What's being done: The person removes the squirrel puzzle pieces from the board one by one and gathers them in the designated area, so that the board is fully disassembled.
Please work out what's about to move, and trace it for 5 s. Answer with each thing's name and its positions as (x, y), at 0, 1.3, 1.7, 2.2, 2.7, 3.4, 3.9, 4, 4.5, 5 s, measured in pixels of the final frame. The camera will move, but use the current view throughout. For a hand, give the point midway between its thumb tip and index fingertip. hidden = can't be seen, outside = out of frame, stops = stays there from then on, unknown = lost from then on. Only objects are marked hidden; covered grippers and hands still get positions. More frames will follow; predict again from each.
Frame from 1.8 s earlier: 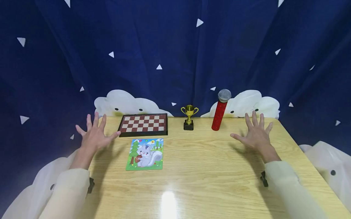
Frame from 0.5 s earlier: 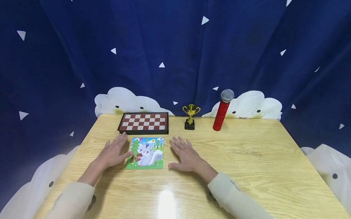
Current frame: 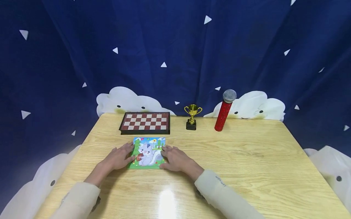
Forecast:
squirrel puzzle board: (148, 153) (167, 155) (177, 157) (193, 161) (200, 165) stops
puzzle piece with sun and small trees: (159, 144) (177, 146) (186, 148) (202, 151) (209, 155) stops
puzzle piece with sky and squirrel ear: (149, 143) (167, 145) (177, 147) (192, 150) (198, 153) stops
puzzle piece with treetop and pink balloon: (139, 144) (157, 146) (168, 147) (182, 151) (189, 154) (192, 155) stops
puzzle piece with squirrel tail: (157, 153) (176, 155) (187, 157) (203, 161) (210, 165) (209, 166) hidden hidden hidden hidden
puzzle piece with squirrel face: (148, 151) (166, 153) (177, 156) (192, 159) (199, 164) stops
left hand: (136, 151) (156, 156) (165, 160) (181, 164) (188, 168) (194, 159) (204, 154) (206, 154) (210, 156) (210, 153)
right hand: (162, 158) (181, 163) (192, 165) (209, 169) (217, 174) (215, 173) (209, 176) stops

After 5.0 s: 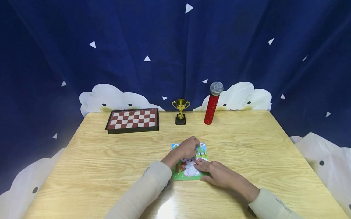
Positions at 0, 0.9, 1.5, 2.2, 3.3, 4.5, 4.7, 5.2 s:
puzzle piece with sun and small trees: (201, 150) (201, 150) (201, 150) (191, 149) (155, 148) hidden hidden (155, 148)
left hand: (200, 148) (199, 146) (201, 144) (193, 141) (158, 142) (174, 143) (182, 143) (192, 149)

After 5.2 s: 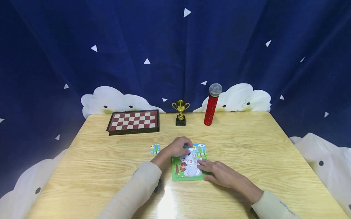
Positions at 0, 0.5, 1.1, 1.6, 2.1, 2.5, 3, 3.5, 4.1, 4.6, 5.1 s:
puzzle piece with sky and squirrel ear: (191, 150) (191, 151) (190, 150) (191, 150) (190, 150) (186, 148) (164, 147) (145, 146) (142, 149) stops
left hand: (192, 149) (194, 150) (192, 149) (191, 145) (191, 145) (187, 143) (166, 141) (146, 140) (144, 144) (146, 142) (162, 142)

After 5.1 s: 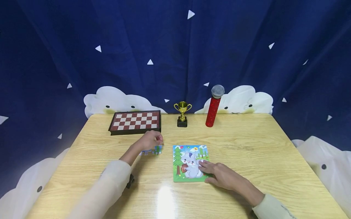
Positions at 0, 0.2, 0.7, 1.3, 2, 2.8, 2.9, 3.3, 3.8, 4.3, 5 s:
puzzle piece with treetop and pink balloon: (180, 152) (180, 152) (180, 152) (182, 153) (182, 151) (181, 152) (181, 152) (175, 149) (154, 146) (137, 148) (131, 152)
left hand: (163, 142) (171, 145) (183, 154) (184, 158) (186, 153) (186, 146) (185, 145) (178, 142) (158, 139) (141, 141) (136, 146)

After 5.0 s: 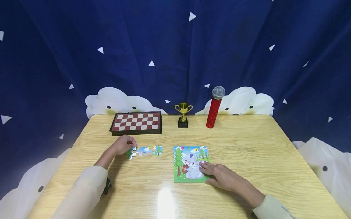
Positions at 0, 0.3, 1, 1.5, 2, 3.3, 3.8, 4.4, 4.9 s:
puzzle piece with squirrel tail: hidden hidden hidden (203, 164) (203, 164) (203, 164) (203, 163) (193, 157) (169, 158)
left hand: (137, 146) (137, 146) (149, 142) (174, 146) (191, 150) (200, 157) (201, 158) (190, 151) (168, 152)

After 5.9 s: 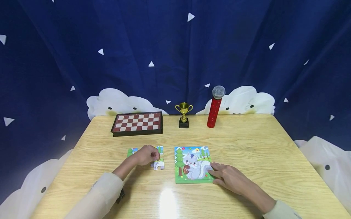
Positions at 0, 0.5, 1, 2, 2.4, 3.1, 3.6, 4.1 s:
puzzle piece with squirrel face: (192, 163) (192, 163) (192, 163) (192, 163) (193, 163) (193, 163) (193, 160) (188, 157)
left hand: (158, 159) (160, 155) (175, 154) (190, 157) (192, 158) (191, 157) (195, 154) (189, 150)

